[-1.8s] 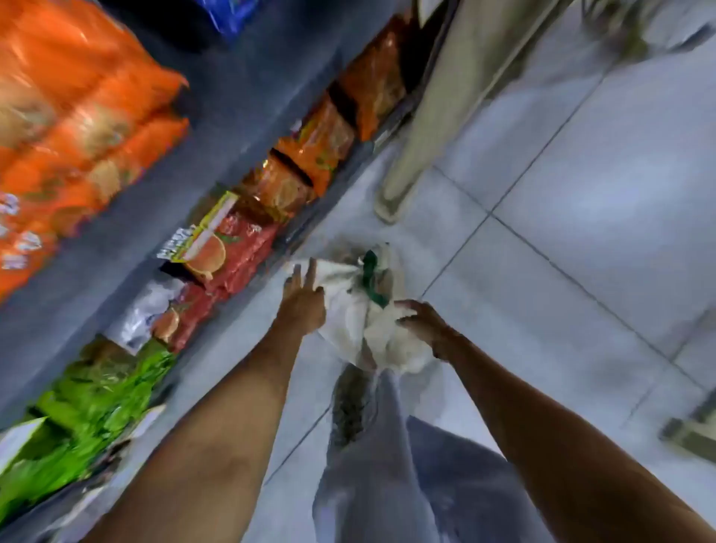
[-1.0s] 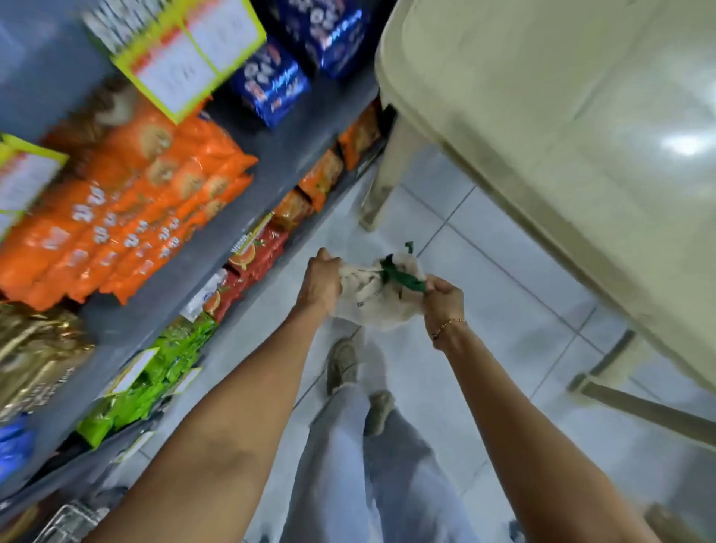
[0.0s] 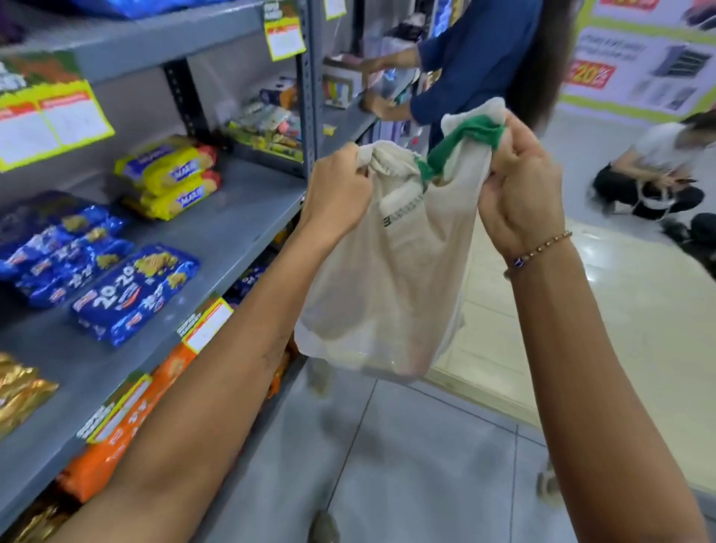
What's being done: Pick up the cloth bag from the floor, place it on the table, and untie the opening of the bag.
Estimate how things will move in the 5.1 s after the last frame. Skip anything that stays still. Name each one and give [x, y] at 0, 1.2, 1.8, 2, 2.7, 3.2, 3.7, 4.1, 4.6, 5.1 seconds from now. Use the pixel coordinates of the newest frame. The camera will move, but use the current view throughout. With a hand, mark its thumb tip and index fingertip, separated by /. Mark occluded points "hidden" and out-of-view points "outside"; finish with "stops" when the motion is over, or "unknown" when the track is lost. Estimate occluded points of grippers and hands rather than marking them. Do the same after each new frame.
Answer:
white cloth bag with green drawstring: [392, 263] [438, 273] [436, 283] stops
left hand: [353, 164]/[359, 172] [428, 236]/[423, 234] [445, 245]/[453, 240] [442, 236]/[447, 232] [447, 220]/[443, 215] [450, 241]/[447, 218] [431, 245]/[443, 238] [447, 248]/[450, 238] [446, 239]/[445, 238] [429, 231]/[435, 232]
right hand: [490, 138]/[472, 123] [488, 225]/[493, 236] [457, 243]/[458, 234] [470, 238]/[468, 241] [477, 225]/[474, 226] [481, 216]/[465, 220] [454, 245]/[455, 238] [457, 249]/[457, 241] [455, 245]/[456, 240] [480, 256]/[485, 246]

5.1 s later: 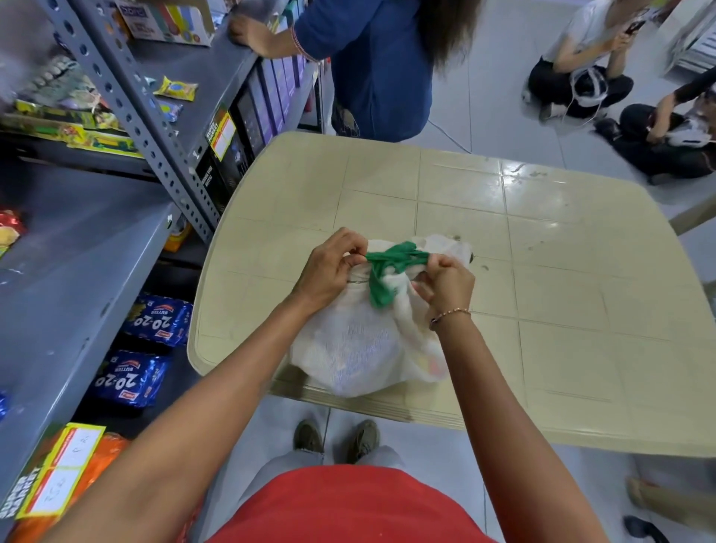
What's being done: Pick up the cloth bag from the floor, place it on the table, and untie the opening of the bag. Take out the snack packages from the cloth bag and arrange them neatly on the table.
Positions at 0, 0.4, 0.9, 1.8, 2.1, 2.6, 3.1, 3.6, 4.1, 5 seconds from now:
white cloth bag with green drawstring: [369, 327] [378, 330] [371, 327] [369, 291] [379, 281] [383, 247] [391, 318] [381, 326] [369, 293] [369, 293]
blue 20-20 biscuit pack: hidden hidden hidden hidden hidden hidden hidden [348, 307] [338, 289] [330, 264]
left hand: [352, 254]/[361, 255] [366, 251]/[372, 249] [368, 241]/[365, 249] [265, 197]/[284, 203] [279, 133]/[299, 147] [266, 70]/[281, 88] [381, 306]/[383, 292] [372, 387]/[340, 391] [330, 312]/[326, 279] [315, 267]/[317, 276]
right hand: [424, 272]/[429, 264] [382, 268]/[387, 250] [445, 251]/[446, 249] [465, 263]/[468, 266] [456, 220]/[458, 201] [479, 172]/[479, 152] [400, 289]/[386, 286] [457, 283]/[495, 253] [389, 304]/[378, 277] [343, 257]/[354, 269]

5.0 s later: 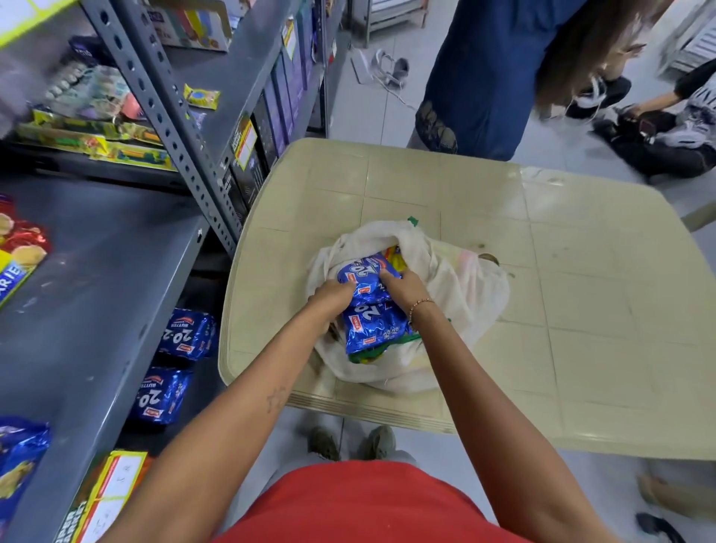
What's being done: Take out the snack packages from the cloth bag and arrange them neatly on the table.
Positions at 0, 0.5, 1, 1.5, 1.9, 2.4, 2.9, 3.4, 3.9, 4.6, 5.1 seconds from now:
blue 20-20 biscuit pack: [367, 278] [430, 301] [566, 363] [566, 376] stops
blue 20-20 biscuit pack: [375, 327] [375, 327] [375, 327] [375, 327] [375, 327] [363, 309] [431, 304] [538, 306] [542, 311] [552, 309] [552, 309]
yellow Marie biscuit pack: [411, 318] [411, 318] [411, 318] [411, 318] [411, 318] [411, 318] [411, 318] [411, 318] [411, 318] [382, 326] [413, 330]
left hand: [354, 281]/[352, 289] [421, 294]/[407, 282] [535, 345]/[525, 339] [512, 326]/[504, 324] [347, 321]/[347, 332] [367, 319]/[369, 331] [411, 289]/[414, 298] [544, 300]/[527, 296] [530, 302]/[509, 291] [387, 324]/[381, 331] [412, 328]/[397, 325]
right hand: [380, 270]/[388, 281] [459, 270]/[474, 283] [591, 370]/[612, 379] [600, 330]/[613, 336] [444, 294]/[443, 299] [363, 263]/[366, 273] [477, 272]/[497, 298] [594, 302]/[593, 309] [593, 301]/[593, 304] [399, 321]/[392, 312] [444, 326]/[460, 331]

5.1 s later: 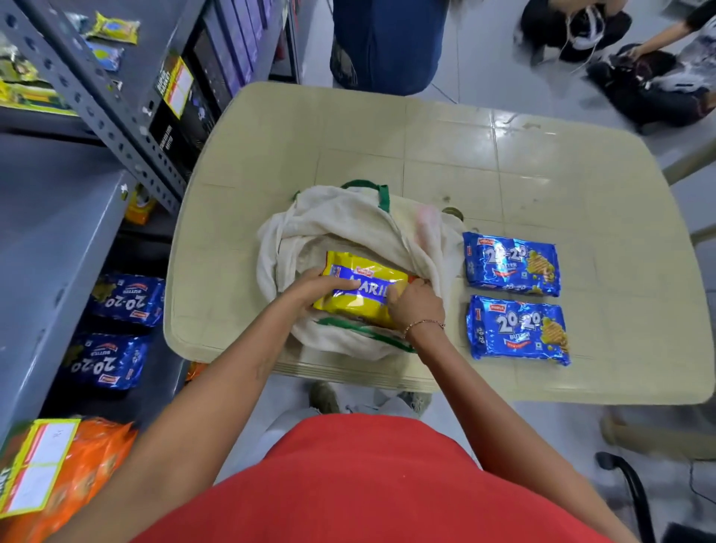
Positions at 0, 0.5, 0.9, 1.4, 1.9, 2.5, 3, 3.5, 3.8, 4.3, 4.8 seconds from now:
yellow Marie biscuit pack: [365, 289] [377, 285] [559, 303] [637, 334] stops
yellow Marie biscuit pack: hidden hidden hidden hidden hidden hidden [388, 234] [352, 211] [376, 218] [494, 198] [630, 226]
left hand: [360, 286]/[349, 283] [359, 274]/[357, 276] [544, 299]/[528, 289] [640, 345]/[604, 325] [442, 262]/[444, 261] [356, 260]/[347, 246] [358, 208]/[349, 210] [320, 161]/[307, 205] [337, 209]/[313, 230] [514, 147]/[456, 161] [633, 187]/[590, 200]
right hand: [395, 284]/[415, 288] [422, 272]/[424, 296] [612, 317]/[602, 320] [686, 342]/[672, 346] [578, 260]/[566, 250] [400, 280]/[402, 257] [422, 224]/[432, 229] [383, 195]/[388, 225] [414, 205]/[432, 231] [522, 199]/[490, 207] [648, 216]/[632, 239]

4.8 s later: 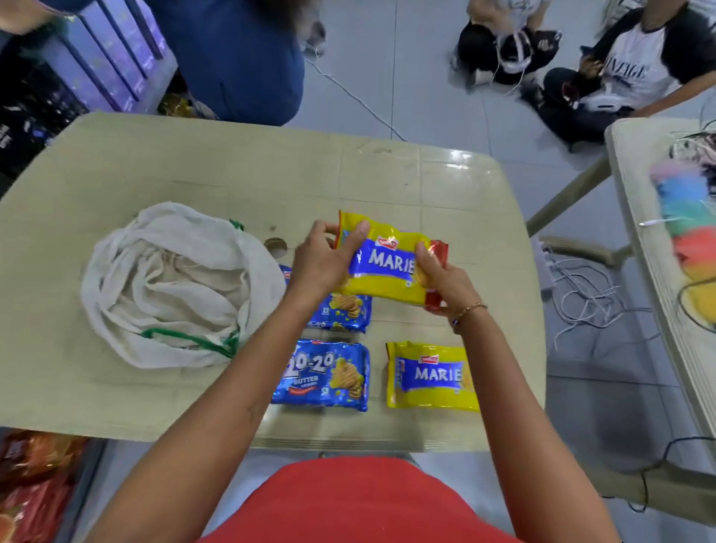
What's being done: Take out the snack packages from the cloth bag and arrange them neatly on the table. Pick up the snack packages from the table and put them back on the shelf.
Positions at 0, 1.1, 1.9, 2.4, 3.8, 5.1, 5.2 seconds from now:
white cloth bag with green drawstring: [181, 286] [172, 286] [130, 286] stops
blue 20-20 biscuit pack: [319, 374] [319, 374] [307, 371] [319, 290] outside outside outside
blue 20-20 biscuit pack: [333, 309] [333, 309] [333, 309] [333, 309] outside outside outside
yellow Marie biscuit pack: [388, 261] [447, 300] stops
left hand: [365, 222]/[345, 234] [234, 292]/[227, 268] [276, 345]/[268, 356] [289, 280]/[281, 276] outside outside outside
right hand: [416, 249]/[410, 273] [353, 310]/[354, 302] [336, 347]/[373, 350] [349, 285]/[361, 287] outside outside outside

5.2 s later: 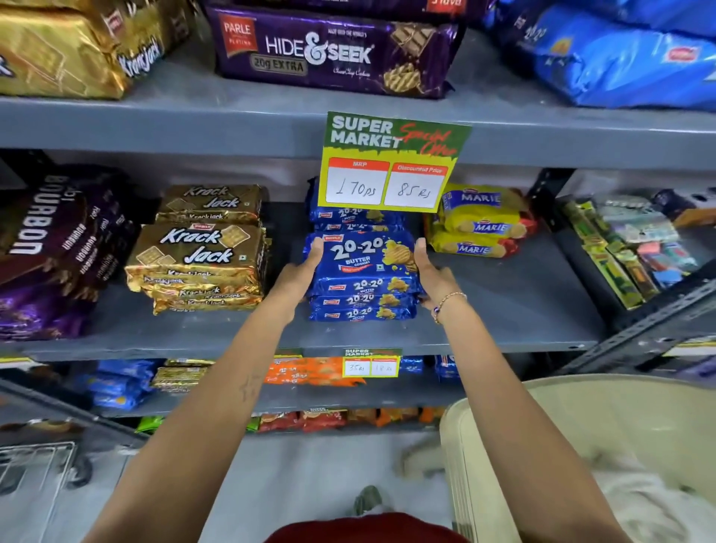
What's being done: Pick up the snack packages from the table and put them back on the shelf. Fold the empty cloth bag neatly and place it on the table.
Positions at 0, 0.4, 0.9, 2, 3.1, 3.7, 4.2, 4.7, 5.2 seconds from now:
white cloth bag with green drawstring: [654, 509] [654, 509] [654, 509] [654, 509] [654, 509] [654, 509] [654, 509] [654, 509] outside
yellow Marie biscuit pack: hidden hidden hidden hidden [575, 478] [507, 271] [501, 267] [495, 270] hidden
yellow Marie biscuit pack: hidden hidden hidden outside [520, 484] [491, 311] [482, 306] [476, 298] [476, 298]
left hand: [323, 241]/[326, 268] [429, 344]/[430, 349] outside unknown
right hand: [417, 238]/[417, 269] [459, 362]/[450, 362] outside unknown

